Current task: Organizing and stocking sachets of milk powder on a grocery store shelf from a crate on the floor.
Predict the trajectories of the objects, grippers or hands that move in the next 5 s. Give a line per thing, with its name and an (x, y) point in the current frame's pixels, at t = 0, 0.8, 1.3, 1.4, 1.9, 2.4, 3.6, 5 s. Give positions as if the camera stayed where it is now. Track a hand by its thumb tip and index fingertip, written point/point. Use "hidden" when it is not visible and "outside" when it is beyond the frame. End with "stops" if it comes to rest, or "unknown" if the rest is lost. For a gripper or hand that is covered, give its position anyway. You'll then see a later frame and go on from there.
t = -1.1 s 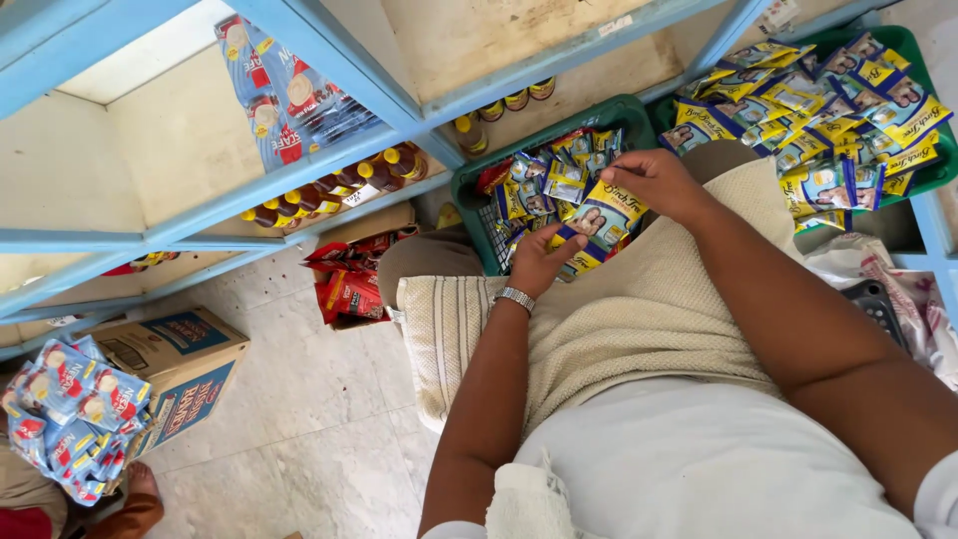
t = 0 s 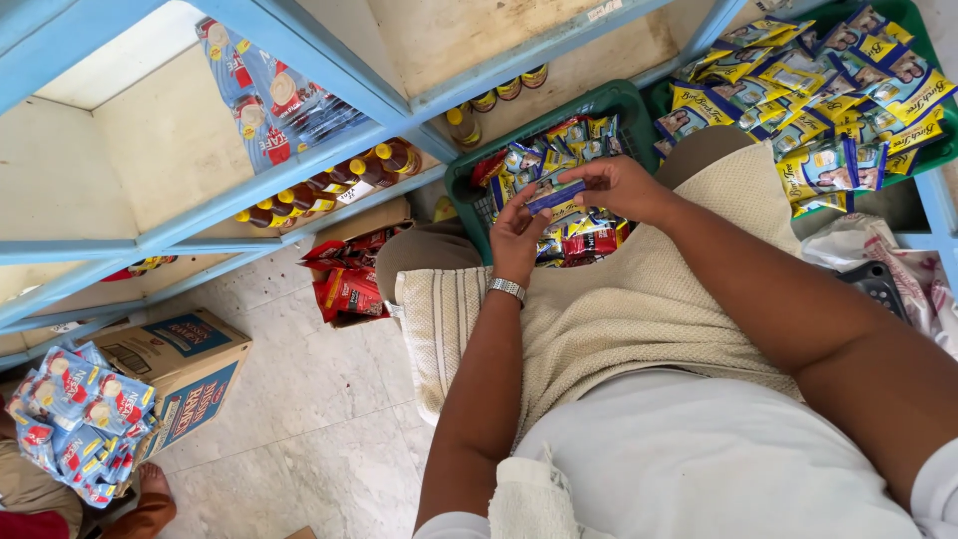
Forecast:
yellow and blue Birch Tree milk powder sachet strip: (555, 198) (557, 203) (558, 204) (559, 204) (567, 221) (564, 202) (561, 212) (540, 173)
left hand: (550, 212)/(533, 185) (548, 213)/(537, 192) (547, 216)/(534, 192) (549, 217)/(537, 195) (527, 215)/(536, 201) (546, 220)/(543, 220) (559, 217)/(559, 216) (535, 200)/(526, 181)
right hand: (577, 202)/(558, 181) (578, 200)/(558, 184) (576, 206)/(557, 184) (576, 206)/(558, 185) (583, 198)/(561, 185) (576, 205)/(581, 198) (569, 199)/(569, 170) (576, 185)/(571, 152)

